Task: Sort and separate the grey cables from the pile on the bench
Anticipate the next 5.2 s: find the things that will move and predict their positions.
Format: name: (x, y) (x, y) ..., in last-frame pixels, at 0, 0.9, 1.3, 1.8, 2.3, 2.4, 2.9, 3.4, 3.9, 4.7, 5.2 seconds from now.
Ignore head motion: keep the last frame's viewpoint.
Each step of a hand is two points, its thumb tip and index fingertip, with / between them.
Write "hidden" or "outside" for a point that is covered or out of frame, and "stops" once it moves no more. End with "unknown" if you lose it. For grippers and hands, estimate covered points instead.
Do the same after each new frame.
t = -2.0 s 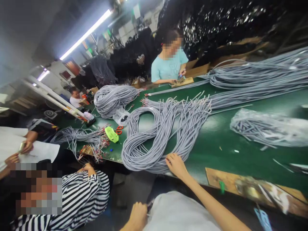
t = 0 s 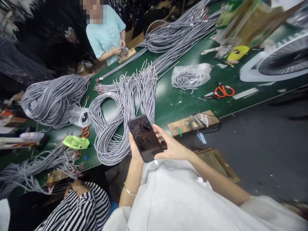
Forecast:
black smartphone: (145, 138) (150, 141) (149, 141) (148, 143) (151, 146) (150, 147) (153, 149) stops
left hand: (130, 130)/(149, 127) (135, 133)/(150, 130) (136, 133)/(150, 131) (131, 134)/(148, 130) (132, 135)/(149, 130) (132, 137)/(150, 131) (136, 139)/(148, 134) (138, 140)/(149, 136) (134, 136)/(156, 133) stops
right hand: (153, 157)/(150, 124) (152, 144)/(150, 122) (149, 145)/(150, 120) (149, 154)/(148, 121) (155, 150)/(151, 126) (154, 149)/(152, 126) (156, 132)/(158, 115) (148, 136)/(153, 116) (157, 142)/(156, 125) (157, 143)/(158, 125) (157, 145)/(158, 126)

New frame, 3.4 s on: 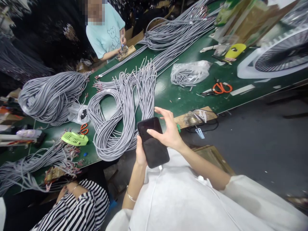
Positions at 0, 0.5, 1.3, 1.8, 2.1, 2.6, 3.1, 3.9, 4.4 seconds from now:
black smartphone: (153, 142) (152, 138) (153, 140) (153, 140) (153, 141) (152, 140) (144, 136) (128, 129) (130, 130)
left hand: (138, 133)/(148, 130) (134, 129)/(155, 127) (135, 129)/(155, 127) (135, 132)/(155, 127) (134, 131)/(153, 126) (132, 130)/(153, 126) (126, 128)/(148, 121) (112, 121)/(129, 114) (116, 120)/(132, 117)
right hand: (147, 128)/(153, 108) (157, 135)/(156, 118) (157, 136)/(157, 118) (157, 138)/(157, 119) (156, 140)/(156, 119) (157, 139)/(156, 119) (218, 172)/(204, 177) (201, 133)/(193, 138) (171, 168)/(174, 187)

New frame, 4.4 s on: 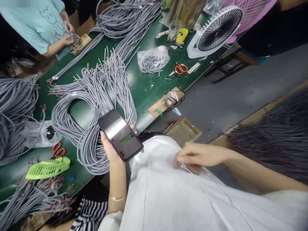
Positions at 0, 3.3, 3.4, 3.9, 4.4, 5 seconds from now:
black smartphone: (120, 135) (181, 130) (182, 130) (179, 130) (177, 131) (175, 130)
left hand: (100, 130)/(117, 119) (192, 137)/(178, 126) (192, 137)/(179, 126) (190, 136)/(176, 126) (183, 139)/(173, 129) (176, 136)/(171, 129)

